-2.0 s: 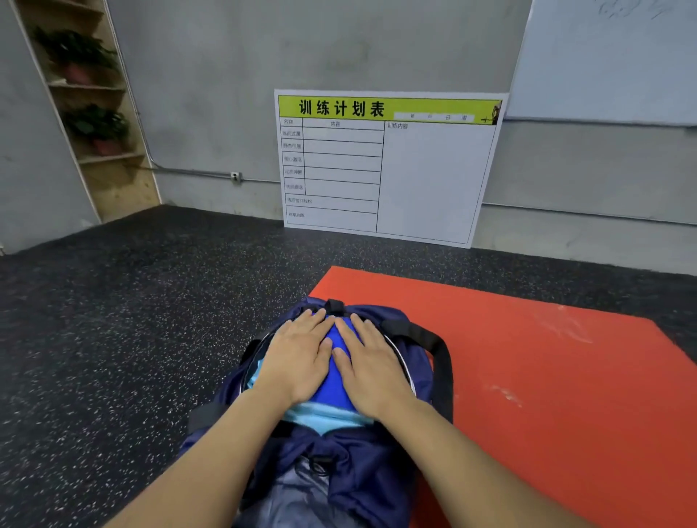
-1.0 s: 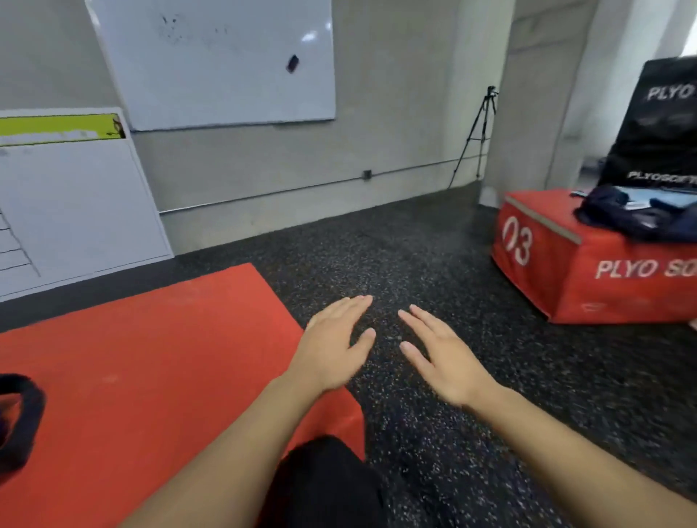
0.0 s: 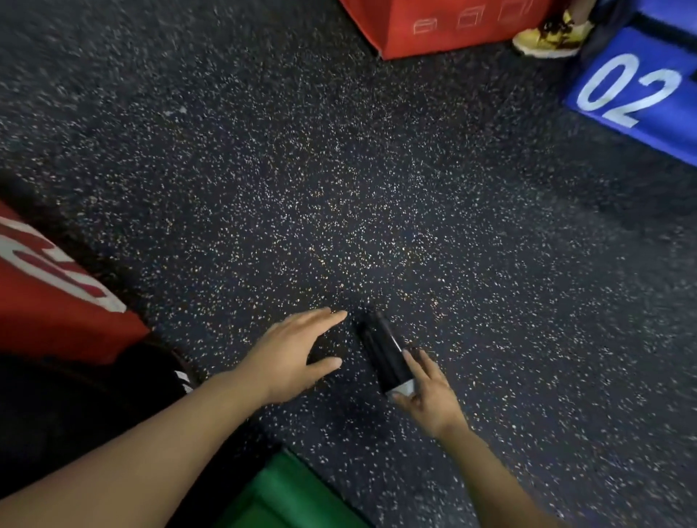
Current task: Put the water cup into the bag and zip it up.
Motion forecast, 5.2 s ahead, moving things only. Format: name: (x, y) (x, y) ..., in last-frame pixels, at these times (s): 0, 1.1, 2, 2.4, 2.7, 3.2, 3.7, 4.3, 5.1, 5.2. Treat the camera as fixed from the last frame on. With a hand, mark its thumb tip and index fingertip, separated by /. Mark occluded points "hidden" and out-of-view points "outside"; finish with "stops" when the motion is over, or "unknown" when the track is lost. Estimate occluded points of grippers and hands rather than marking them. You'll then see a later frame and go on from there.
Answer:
right hand: (390, 394)/(405, 349) outside unknown

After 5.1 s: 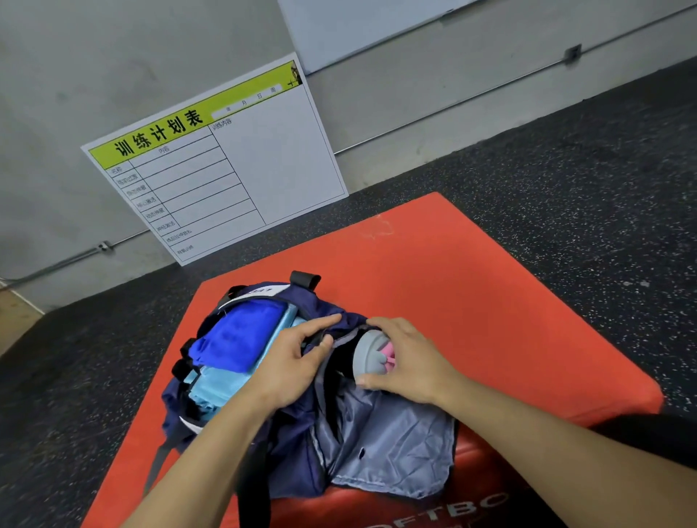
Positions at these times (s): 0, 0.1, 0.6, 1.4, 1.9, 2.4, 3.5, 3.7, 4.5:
navy duffel bag: (283, 397) (285, 396) (279, 392) (273, 393) (262, 402) (249, 423) (243, 416) (241, 412) (245, 418)
dark shaker bottle with grey and pink lid: (363, 357) (366, 359) (356, 354) (359, 339) hidden hidden hidden hidden hidden
left hand: (329, 337)/(340, 316) (330, 336)/(341, 315) (336, 330)/(348, 308) (344, 323)/(344, 301) (312, 329)/(321, 299) (224, 409)/(234, 388) (130, 404)/(140, 399) (130, 413)/(146, 398) (153, 402)/(152, 388)
right hand: (356, 382)/(366, 321) (373, 377)/(385, 331) (385, 355)/(368, 356) (374, 339)/(353, 319) (352, 336)/(344, 306) (289, 340)/(266, 332) (154, 408)/(160, 386) (155, 408)/(166, 390) (177, 392)/(161, 387)

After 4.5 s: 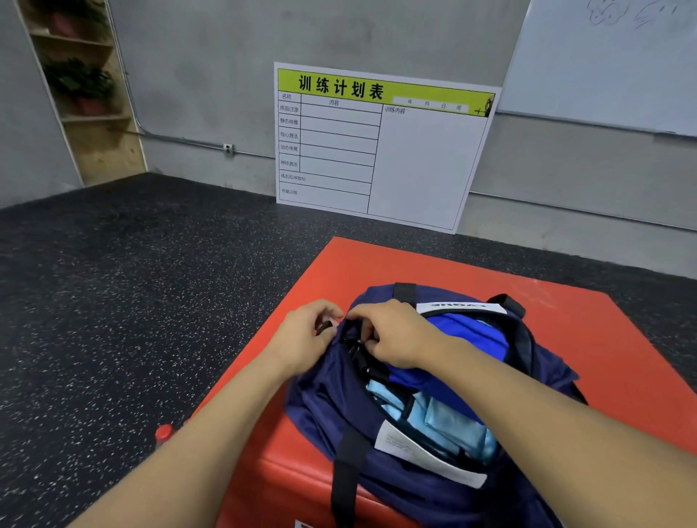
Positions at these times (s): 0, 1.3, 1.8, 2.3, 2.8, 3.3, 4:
navy duffel bag: (425, 408) (414, 411) (466, 413) (467, 404) (473, 432) (467, 411) (493, 411)
left hand: (329, 330)/(341, 318) (291, 302)/(301, 298) (474, 329)/(475, 314) (440, 304)/(441, 302) (553, 349)/(539, 336) (626, 454)/(608, 414) (600, 386)/(581, 368)
right hand: (371, 340)/(351, 324) (455, 349)/(454, 347) (508, 323)/(510, 322) (628, 344)/(625, 339) (658, 386)/(657, 390) (623, 454)/(631, 441) (603, 395)/(606, 387)

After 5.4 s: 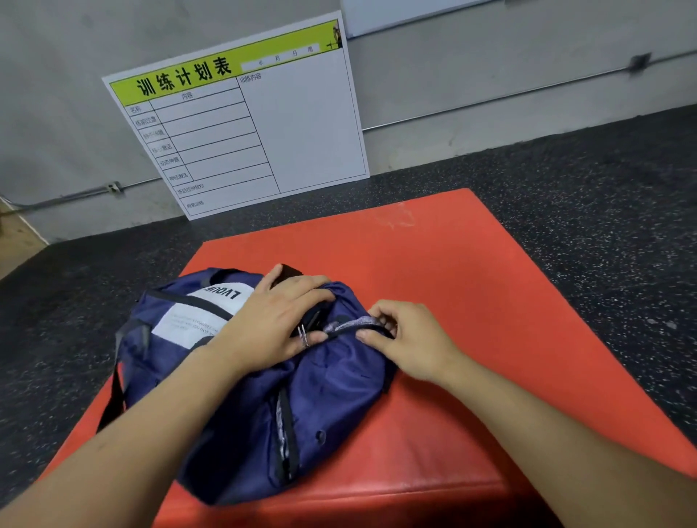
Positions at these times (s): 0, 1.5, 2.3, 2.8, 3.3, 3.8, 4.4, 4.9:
navy duffel bag: (256, 376) (255, 408) (255, 402) (253, 403) (252, 417) (242, 415) (220, 427) (223, 416)
left hand: (330, 334)/(328, 299) (337, 384)/(359, 366) (395, 396)/(380, 382) (379, 382)/(364, 386) (328, 391)/(317, 401) (281, 423)/(290, 455) (266, 465)/(276, 476) (232, 510)/(244, 511)
right hand: (358, 333)/(369, 331) (387, 409)/(388, 386) (390, 378)/(397, 375) (384, 401)/(381, 398) (362, 413)/(355, 395) (362, 399)/(360, 390) (303, 445)/(284, 425) (323, 405)/(310, 396)

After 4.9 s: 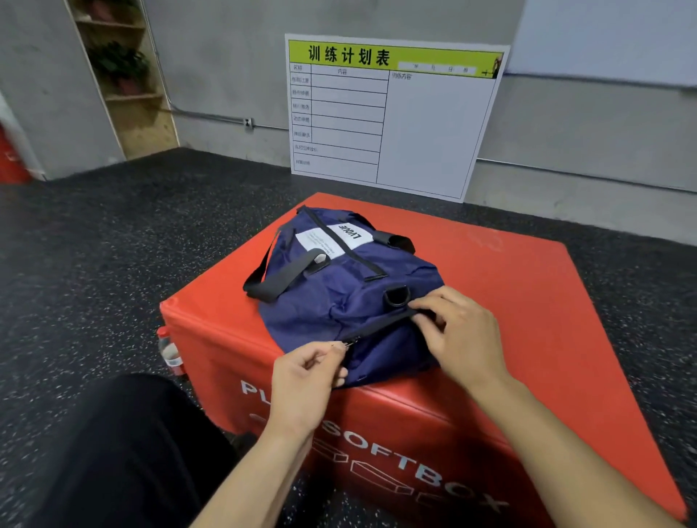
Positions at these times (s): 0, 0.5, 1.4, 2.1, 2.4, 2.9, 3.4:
navy duffel bag: (348, 292) (337, 296) (355, 298) (400, 320) (402, 316) (421, 233) (425, 219)
left hand: (339, 345)/(346, 348) (325, 352)/(332, 352) (296, 321)/(296, 319) (321, 263)/(327, 253) (337, 261)/(341, 239) (358, 177)/(360, 156) (386, 170)/(381, 157)
right hand: (413, 318)/(409, 307) (363, 328)/(354, 323) (442, 315)/(429, 305) (518, 273)/(518, 247) (495, 305)/(506, 264) (517, 189)/(539, 159) (488, 197)/(509, 181)

